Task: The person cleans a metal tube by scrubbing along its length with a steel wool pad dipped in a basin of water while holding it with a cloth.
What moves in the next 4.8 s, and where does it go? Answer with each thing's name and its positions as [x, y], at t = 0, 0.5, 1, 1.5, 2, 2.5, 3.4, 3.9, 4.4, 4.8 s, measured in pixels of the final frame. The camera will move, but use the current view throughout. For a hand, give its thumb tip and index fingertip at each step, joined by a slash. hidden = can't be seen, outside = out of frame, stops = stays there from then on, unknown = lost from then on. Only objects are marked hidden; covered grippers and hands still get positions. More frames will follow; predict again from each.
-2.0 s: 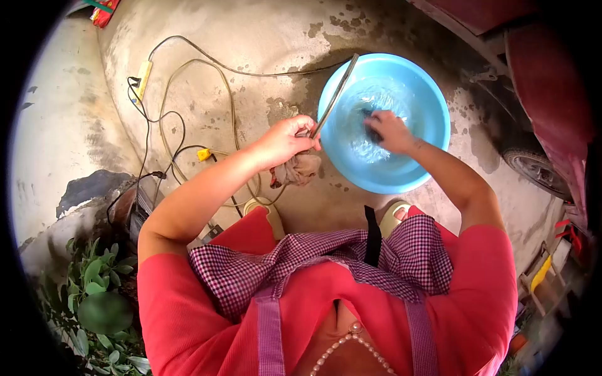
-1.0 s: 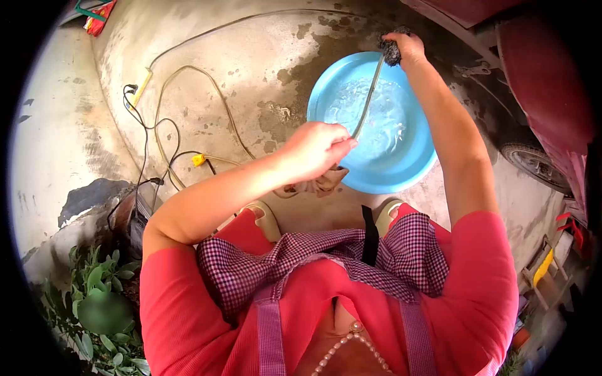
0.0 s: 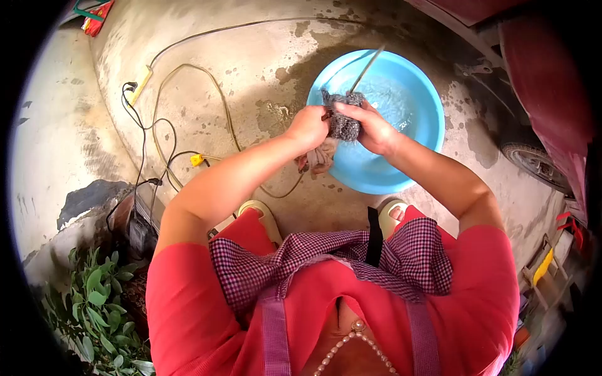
steel wool pad: [344, 118] [395, 47] [339, 53] [302, 84] [370, 26] [317, 57] [375, 36] [296, 87] [317, 41] [399, 62]
pinkish-beige cloth: [318, 158] [286, 169] [239, 157] [278, 120] [259, 139] [254, 140] [190, 177] [253, 137] [225, 199] [215, 178]
long grey-beige tube-like cord: [360, 79] [348, 88] [291, 87] [325, 50] [310, 63] [291, 85] [262, 97] [270, 95] [277, 101] [265, 105]
left hand: [329, 119]/[331, 120] [312, 132]/[309, 134] [257, 123]/[256, 117] [290, 85]/[290, 86] [278, 110]/[278, 113] [274, 116]/[267, 122] [192, 170]/[187, 166] [262, 110]/[257, 110] [243, 159]/[241, 163] [223, 142]/[226, 149]
right hand: [341, 105]/[340, 98] [390, 31]/[396, 33] [331, 41]/[339, 37] [291, 70]/[309, 62] [371, 9]/[372, 9] [310, 45]/[319, 44] [367, 19]/[370, 19] [294, 70]/[297, 65] [312, 26]/[325, 23] [384, 53]/[389, 45]

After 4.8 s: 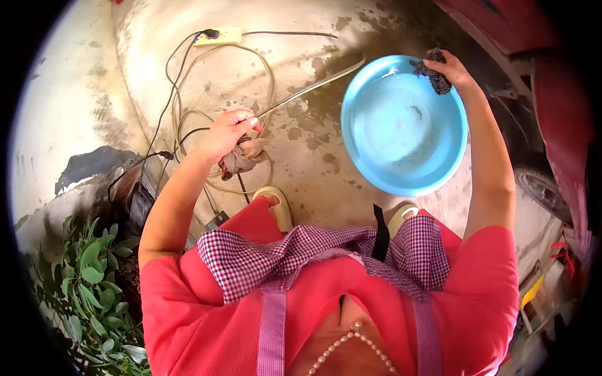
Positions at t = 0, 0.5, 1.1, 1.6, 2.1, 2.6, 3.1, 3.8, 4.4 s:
steel wool pad: [436, 72] [407, 98] [409, 64] [368, 75] [362, 78] [413, 50] [350, 63] [360, 47] [391, 41]
pinkish-beige cloth: [242, 157] [321, 139] [319, 134] [322, 133] [310, 123] [303, 137] [300, 122] [276, 133] [276, 129]
long grey-beige tube-like cord: [306, 90] [364, 78] [362, 83] [348, 90] [340, 81] [360, 74] [323, 73] [320, 76] [332, 65]
left hand: [256, 120]/[258, 129] [337, 100]/[342, 105] [333, 105]/[331, 108] [332, 104]/[331, 108] [327, 91]/[328, 96] [325, 108]/[327, 108] [308, 93]/[309, 96] [297, 107]/[294, 112] [288, 102]/[285, 106]
right hand: [425, 62]/[428, 55] [409, 94]/[400, 77] [419, 51]/[410, 49] [366, 65]/[378, 58] [361, 63]/[354, 62] [416, 36]/[419, 36] [352, 48]/[342, 44] [360, 32]/[359, 30] [387, 23]/[390, 22]

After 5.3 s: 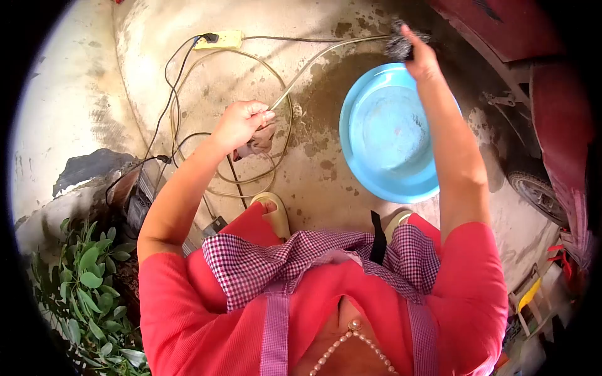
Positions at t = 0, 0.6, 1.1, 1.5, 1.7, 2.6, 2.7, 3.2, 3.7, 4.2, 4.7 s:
steel wool pad: [402, 43] [318, 81] [299, 104] [320, 72] [322, 84] [391, 39] [393, 42] [332, 74] [318, 97] [383, 53] [359, 54]
pinkish-beige cloth: [256, 142] [276, 125] [271, 135] [282, 126] [282, 131] [275, 149] [275, 147] [282, 142] [285, 140] [284, 144] [279, 144]
long grey-beige tube-like cord: [315, 58] [297, 84] [316, 63] [301, 83] [305, 87] [330, 70] [325, 65] [307, 92] [324, 60] [330, 74] [319, 79]
left hand: [271, 116]/[264, 120] [290, 99]/[290, 101] [289, 107]/[289, 107] [294, 96]/[295, 98] [298, 99]/[298, 100] [294, 118]/[296, 120] [293, 120]/[291, 125] [298, 116]/[297, 117] [299, 108]/[300, 109] [299, 116]/[296, 120] [294, 116]/[299, 114]
right hand: [403, 27]/[398, 27] [313, 62]/[317, 54] [290, 87]/[299, 77] [312, 56]/[314, 54] [317, 60]/[322, 56] [389, 24]/[392, 22] [393, 25]/[392, 23] [325, 58]/[338, 54] [303, 82]/[313, 73] [384, 35]/[376, 36] [355, 36]/[357, 28]

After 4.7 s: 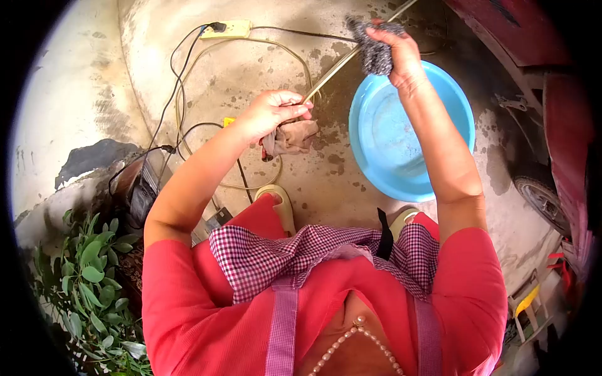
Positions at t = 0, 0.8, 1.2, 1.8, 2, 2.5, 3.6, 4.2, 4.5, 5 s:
steel wool pad: [374, 49] [362, 56] [326, 68] [360, 57] [332, 86] [347, 65] [377, 46] [329, 94] [327, 94] [322, 82]
pinkish-beige cloth: [289, 137] [302, 131] [295, 119] [301, 121] [302, 122] [301, 111] [308, 126] [292, 134] [291, 131] [297, 130]
long grey-beige tube-like cord: [332, 72] [331, 72] [308, 71] [326, 66] [340, 51] [324, 66] [348, 64] [333, 55] [328, 54] [329, 41]
left hand: [305, 109]/[310, 107] [314, 95]/[318, 103] [304, 80]/[309, 89] [312, 81]/[316, 90] [314, 81]/[317, 90] [316, 74]/[319, 83] [326, 95]/[327, 93] [314, 103]/[319, 106] [313, 101]/[316, 100] [304, 93]/[308, 98]
right hand: [371, 29]/[373, 21] [364, 36]/[355, 33] [314, 52]/[323, 36] [351, 37]/[346, 41] [319, 70]/[329, 54] [336, 50]/[336, 47] [381, 30]/[375, 19] [320, 90]/[315, 60] [318, 94]/[308, 63] [309, 70]/[315, 51]

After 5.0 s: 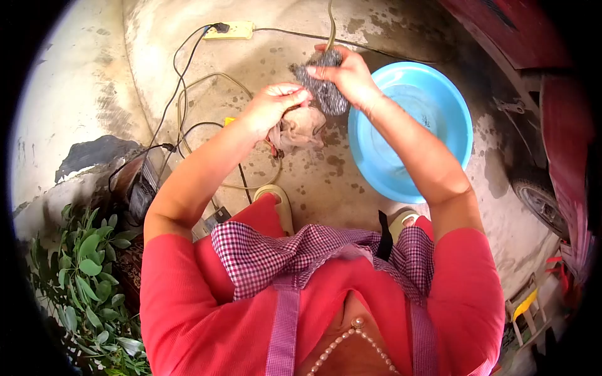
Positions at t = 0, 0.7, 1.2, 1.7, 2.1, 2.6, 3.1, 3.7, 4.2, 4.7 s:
steel wool pad: [323, 83] [324, 98] [401, 55] [441, 66] [426, 95] [417, 107] [414, 107] [458, 77] [439, 83] [396, 99]
pinkish-beige cloth: [297, 129] [301, 133] [289, 129] [277, 125] [285, 124] [338, 124] [360, 135] [345, 138] [354, 130] [358, 127]
long grey-beige tube-like cord: [330, 43] [336, 57] [337, 58] [341, 56] [305, 52] [379, 74] [411, 74] [411, 98] [399, 83] [410, 68]
left hand: [305, 93]/[309, 98] [309, 99]/[312, 103] [291, 93]/[295, 93] [268, 88]/[275, 90] [281, 87]/[287, 90] [356, 92]/[363, 86] [389, 116]/[389, 111] [367, 116]/[368, 113] [375, 105]/[370, 102] [380, 95]/[383, 94]
right hand: [310, 71]/[317, 53] [313, 83]/[318, 75] [418, 45]/[400, 40] [455, 56]/[449, 56] [424, 89]/[428, 77] [416, 100]/[408, 87] [409, 91]/[404, 89] [467, 64]/[452, 58] [452, 74]/[437, 66] [396, 94]/[387, 77]

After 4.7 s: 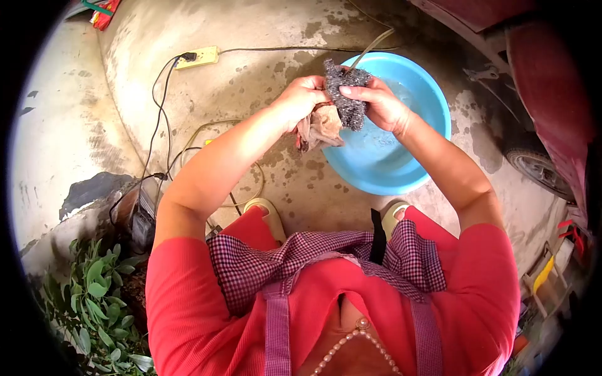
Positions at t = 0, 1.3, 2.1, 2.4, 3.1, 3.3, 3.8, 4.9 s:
steel wool pad: [348, 93] [360, 48] [419, 65] [393, 64] [345, 89] [340, 93] [389, 42] [376, 48]
pinkish-beige cloth: [319, 128] [319, 132] [300, 132] [307, 132] [308, 137] [303, 139] [269, 148] [276, 130]
long grey-beige tube-like cord: [358, 58] [340, 67] [312, 63] [320, 61] [333, 54] [335, 57] [335, 82] [320, 69]
left hand: [335, 92]/[338, 90] [331, 90]/[333, 99] [304, 88]/[308, 97] [313, 88]/[318, 96] [325, 92]/[328, 99] [324, 102]/[328, 106] [295, 119]/[299, 121] [287, 103]/[281, 101]
right hand: [345, 88]/[337, 73] [351, 33]/[361, 25] [421, 49]/[400, 44] [405, 48]/[379, 50] [352, 54]/[324, 72] [334, 87]/[324, 72] [393, 25]/[381, 28] [385, 34]/[373, 34]

